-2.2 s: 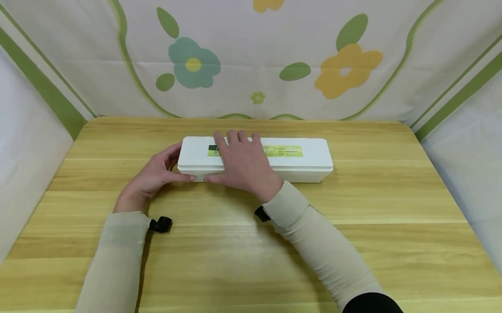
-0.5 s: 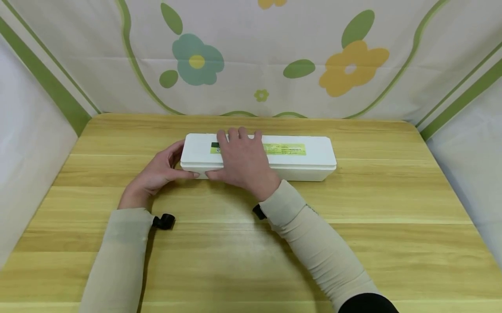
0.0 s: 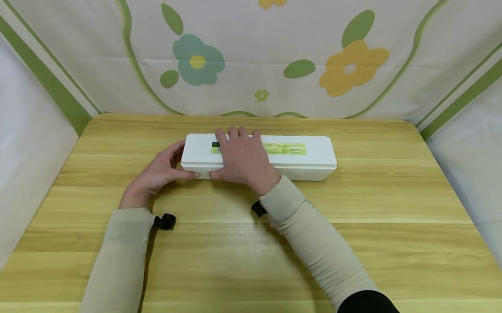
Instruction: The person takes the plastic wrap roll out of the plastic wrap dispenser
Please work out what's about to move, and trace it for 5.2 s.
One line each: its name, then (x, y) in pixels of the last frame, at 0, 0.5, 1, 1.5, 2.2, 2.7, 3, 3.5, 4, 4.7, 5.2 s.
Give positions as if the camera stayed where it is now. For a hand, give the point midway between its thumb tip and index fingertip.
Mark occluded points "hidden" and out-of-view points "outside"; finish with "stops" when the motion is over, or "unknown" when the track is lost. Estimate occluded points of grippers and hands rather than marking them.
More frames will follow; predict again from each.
right hand: (214, 154) (213, 155) (215, 155) (215, 155) (214, 154) (214, 155) (214, 153) (215, 153) (244, 155) (284, 156) (290, 156)

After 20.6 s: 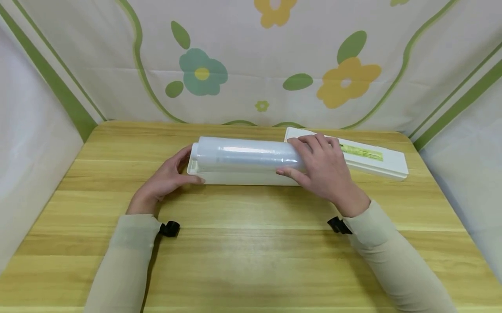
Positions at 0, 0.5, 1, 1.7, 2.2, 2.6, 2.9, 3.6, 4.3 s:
plastic wrap roll: (266, 155) (277, 161) (286, 166) (294, 175) (309, 187) (317, 191) (321, 194) stops
right hand: (285, 157) (297, 163) (305, 169) (315, 176) (330, 188) (338, 193) (342, 195) (338, 196) (336, 195)

